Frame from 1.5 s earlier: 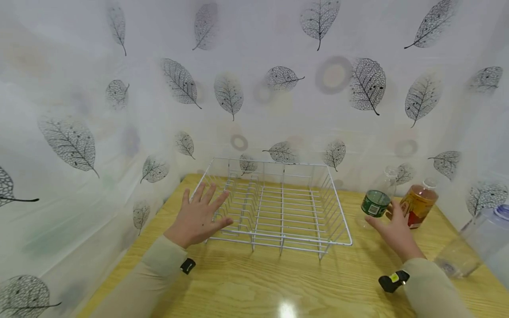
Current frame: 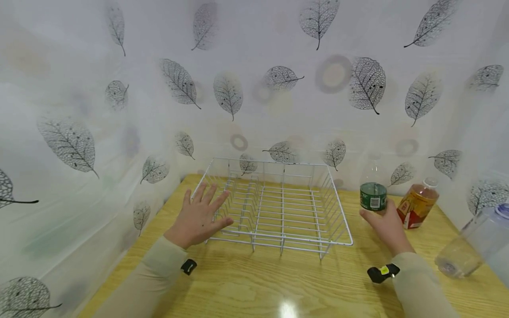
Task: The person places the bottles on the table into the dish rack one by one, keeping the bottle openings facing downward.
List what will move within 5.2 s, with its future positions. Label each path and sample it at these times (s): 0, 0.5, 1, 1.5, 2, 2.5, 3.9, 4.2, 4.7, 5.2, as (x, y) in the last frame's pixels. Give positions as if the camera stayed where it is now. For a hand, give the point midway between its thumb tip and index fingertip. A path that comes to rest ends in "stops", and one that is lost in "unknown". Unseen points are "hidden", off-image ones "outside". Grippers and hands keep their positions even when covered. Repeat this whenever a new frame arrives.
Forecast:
clear bottle with green label: (373, 194) (354, 186) (329, 188) (308, 195) (296, 200) (290, 207) (288, 203) (289, 203) (290, 200) (293, 201)
right hand: (372, 203) (362, 194) (340, 194) (322, 200) (310, 204) (303, 208) (314, 194) (323, 185) (314, 179) (304, 178)

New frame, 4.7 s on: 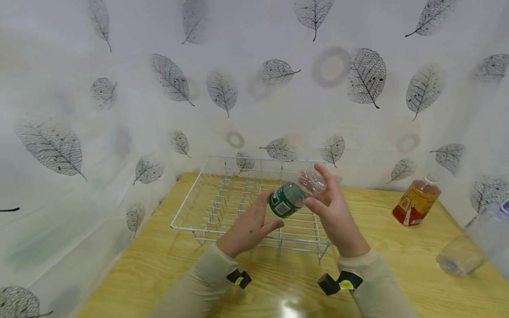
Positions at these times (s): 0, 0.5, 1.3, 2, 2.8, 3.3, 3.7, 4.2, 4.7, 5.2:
clear bottle with green label: (286, 201) (289, 201) (304, 202) (311, 201) (308, 196) (297, 184) (288, 173) (278, 163) (276, 161) (274, 160)
left hand: (281, 207) (285, 209) (243, 204) (199, 196) (187, 199) stops
right hand: (310, 179) (301, 177) (310, 178) (317, 176) (313, 171) (301, 158) (292, 146) (281, 137) (280, 136) (277, 139)

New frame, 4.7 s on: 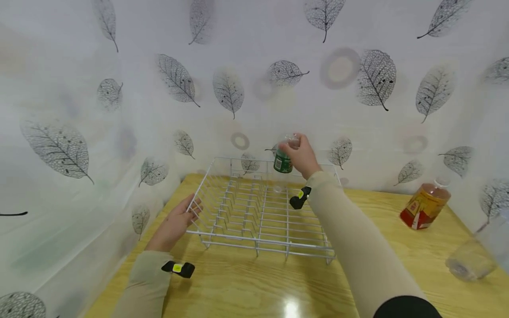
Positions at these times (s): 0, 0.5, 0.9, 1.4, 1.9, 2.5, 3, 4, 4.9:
right hand: (287, 138) (284, 140) (285, 142) (289, 142) (299, 142) (325, 145) (359, 156) (435, 196) (431, 201)

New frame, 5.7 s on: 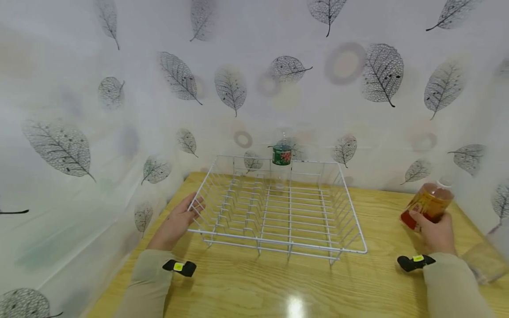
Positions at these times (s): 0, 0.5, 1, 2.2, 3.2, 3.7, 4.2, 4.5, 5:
bottle with red and yellow label: (428, 206) (415, 207) hidden (353, 183) (321, 191) (314, 196) (308, 199) (304, 201) (298, 206)
left hand: (194, 201) (194, 200) (195, 200) (193, 199) (202, 193) (223, 193) (242, 195) (253, 196) (272, 202)
right hand: (428, 208) (414, 207) unknown

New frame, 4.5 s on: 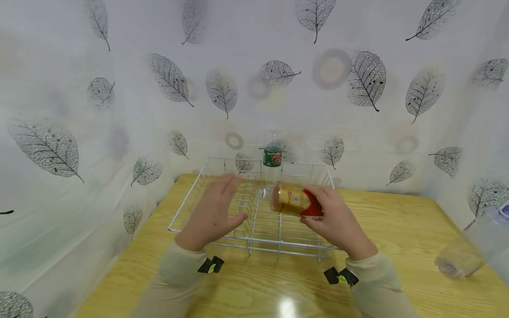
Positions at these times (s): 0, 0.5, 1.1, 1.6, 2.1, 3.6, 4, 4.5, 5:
bottle with red and yellow label: (293, 201) (287, 205) (281, 211) (279, 212) (280, 210) (286, 199) (290, 201) (294, 203) (303, 200)
left hand: (244, 196) (262, 202) (277, 212) (275, 209) (273, 208) (277, 205) (282, 208) (285, 211) (273, 207)
right hand: (302, 204) (296, 208) (290, 211) (288, 212) (287, 211) (313, 185) (306, 189) (302, 192) (309, 188)

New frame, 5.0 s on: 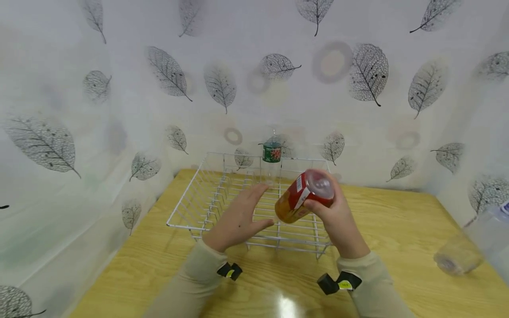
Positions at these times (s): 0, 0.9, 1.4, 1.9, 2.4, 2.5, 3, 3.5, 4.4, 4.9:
bottle with red and yellow label: (301, 197) (304, 198) (305, 198) (306, 198) (307, 197) (307, 197) (313, 180) (297, 161) (293, 163) (290, 162)
left hand: (272, 204) (220, 199) (195, 194) (185, 193) (184, 198) stops
right hand: (308, 185) (310, 184) (312, 183) (312, 184) (314, 182) (315, 181) (322, 162) (300, 145) (296, 145) (296, 150)

